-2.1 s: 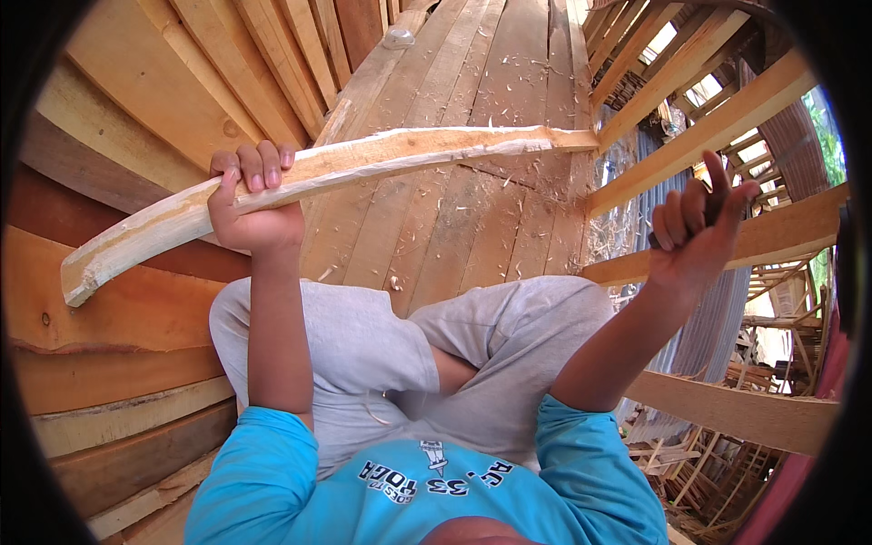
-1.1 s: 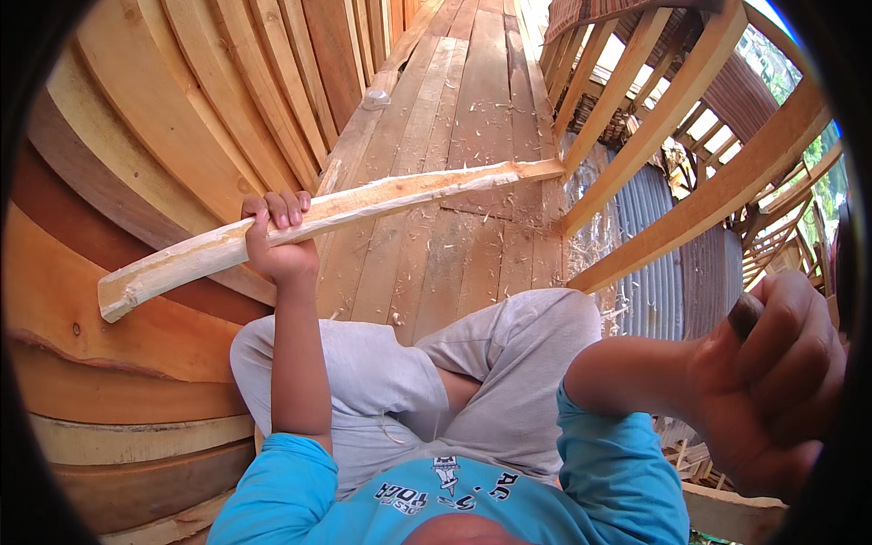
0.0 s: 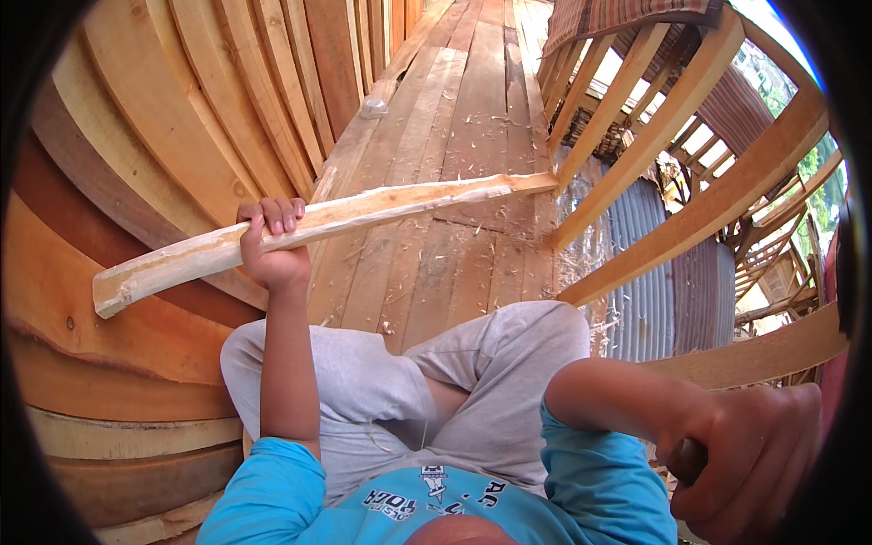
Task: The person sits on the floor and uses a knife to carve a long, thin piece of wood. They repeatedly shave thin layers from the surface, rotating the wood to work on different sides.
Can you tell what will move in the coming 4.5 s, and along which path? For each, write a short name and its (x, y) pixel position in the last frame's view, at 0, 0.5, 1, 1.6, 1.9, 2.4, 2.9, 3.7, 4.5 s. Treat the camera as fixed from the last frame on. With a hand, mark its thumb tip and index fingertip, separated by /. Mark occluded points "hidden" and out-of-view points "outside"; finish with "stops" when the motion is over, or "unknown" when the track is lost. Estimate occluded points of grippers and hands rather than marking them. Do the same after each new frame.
carving knife with dark handle: (688, 461) (694, 410) (443, 198) (424, 212) (422, 217) (442, 209) (464, 194) (412, 217) (451, 203)

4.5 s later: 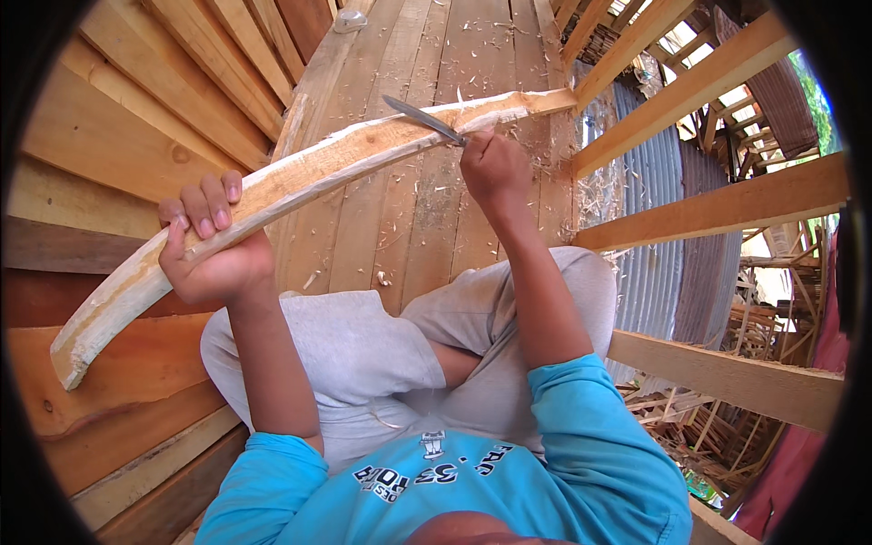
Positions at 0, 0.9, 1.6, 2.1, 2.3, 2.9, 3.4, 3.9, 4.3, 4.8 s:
carving knife with dark handle: (447, 132) (418, 151) (459, 123) (439, 138) (461, 126) (506, 115) (464, 124) (505, 107) (468, 122) (476, 116)
right hand: (481, 129)/(477, 162) (445, 153)/(445, 189) (487, 128)/(478, 158) (468, 142)/(462, 177) (484, 133)/(478, 162) (524, 129)/(510, 150) (493, 125)/(485, 157) (520, 119)/(496, 135) (452, 132)/(468, 161) (472, 125)/(483, 163)

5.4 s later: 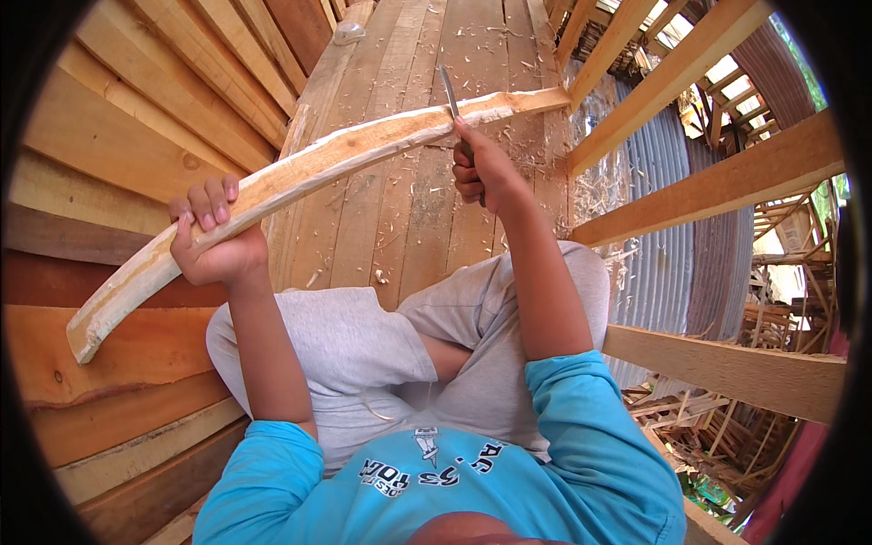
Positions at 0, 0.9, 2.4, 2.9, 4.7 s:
carving knife with dark handle: (456, 120) (515, 119) (522, 122) (494, 111) (472, 116)
right hand: (460, 120)/(477, 160) (519, 110)/(523, 149) (498, 149)/(523, 151) (490, 120)/(491, 152) (482, 139)/(488, 140)

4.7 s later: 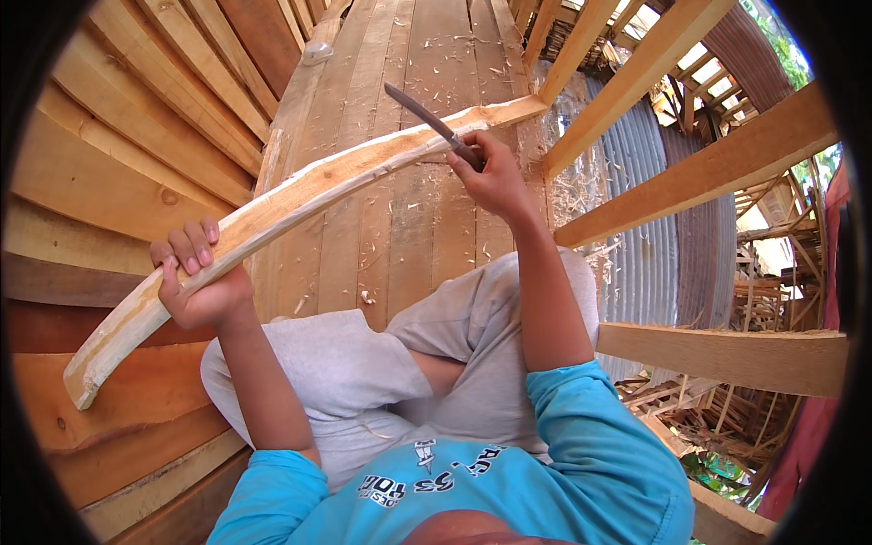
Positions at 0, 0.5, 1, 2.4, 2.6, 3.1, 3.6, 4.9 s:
long pale wooden stick: (311, 189) (298, 197) (302, 193) (287, 199) (283, 208) (286, 198) (287, 183) (294, 199)
carving knife with dark handle: (444, 131) (400, 156) (392, 163) (431, 136) (432, 139) (390, 144) (433, 129) (389, 154)
left hand: (169, 261)/(174, 266) (167, 263)/(174, 272) (170, 263)/(176, 275) (157, 245)/(173, 251) (179, 256)/(170, 244) (164, 237)/(172, 251) (146, 267)/(160, 226) (177, 255)/(187, 273)
right hand: (456, 154)/(462, 154) (436, 153)/(438, 181) (425, 164)/(426, 189) (440, 154)/(437, 175) (439, 155)/(437, 181) (399, 167)/(409, 193) (407, 142)/(417, 177) (421, 159)/(423, 188)

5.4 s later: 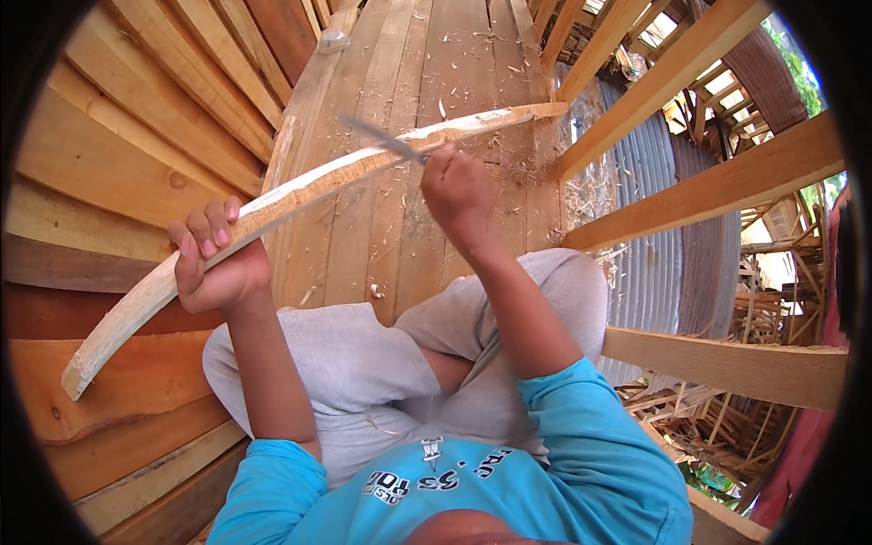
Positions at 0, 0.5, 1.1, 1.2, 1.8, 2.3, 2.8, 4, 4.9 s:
long pale wooden stick: (316, 183) (316, 179) (326, 176) (325, 176) (330, 173) (324, 180) (329, 178) (347, 172) (352, 168)
carving knife with dark handle: (406, 150) (448, 127) (458, 125) (457, 122) (472, 120) (443, 137) (520, 118) (503, 118) (517, 123)
right hand: (453, 146)/(452, 174) (477, 139)/(470, 171) (480, 133)/(477, 162) (485, 135)/(478, 164) (498, 131)/(493, 158) (476, 145)/(473, 171) (535, 132)/(528, 156) (504, 114)/(517, 157) (513, 131)/(514, 128)

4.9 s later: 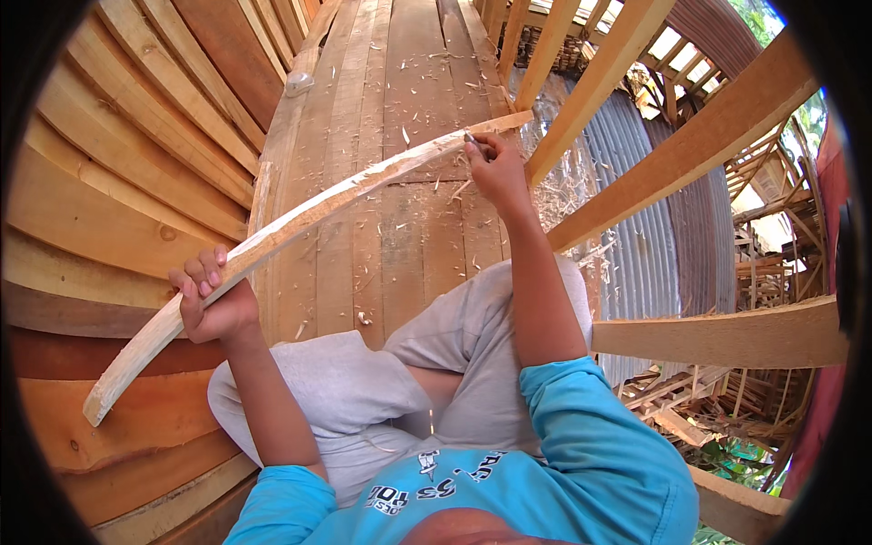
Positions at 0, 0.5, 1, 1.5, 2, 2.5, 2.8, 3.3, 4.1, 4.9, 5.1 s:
long pale wooden stick: (316, 208) (307, 216) (291, 228) (268, 236) (284, 230) (298, 221) (295, 220) (292, 223) (294, 224) (305, 218) (313, 213)
carving knife with dark handle: (471, 139) (406, 162) (437, 143) (428, 139) (427, 152) (433, 147) (429, 147) (435, 147) (464, 136) (432, 138) (450, 148)
left hand: (186, 285)/(188, 295) (188, 287)/(191, 296) (193, 279)/(196, 288) (202, 262)/(201, 270) (196, 276)/(200, 285) (188, 281)/(194, 296) (189, 284)/(193, 298) stops
right hand: (468, 148)/(470, 145) (437, 157)/(439, 187) (464, 146)/(465, 166) (444, 151)/(455, 162) (454, 144)/(462, 164) (454, 146)/(461, 170) (447, 150)/(454, 176) (454, 149)/(461, 173) (468, 132)/(471, 154) (443, 142)/(463, 172) (451, 142)/(471, 167)

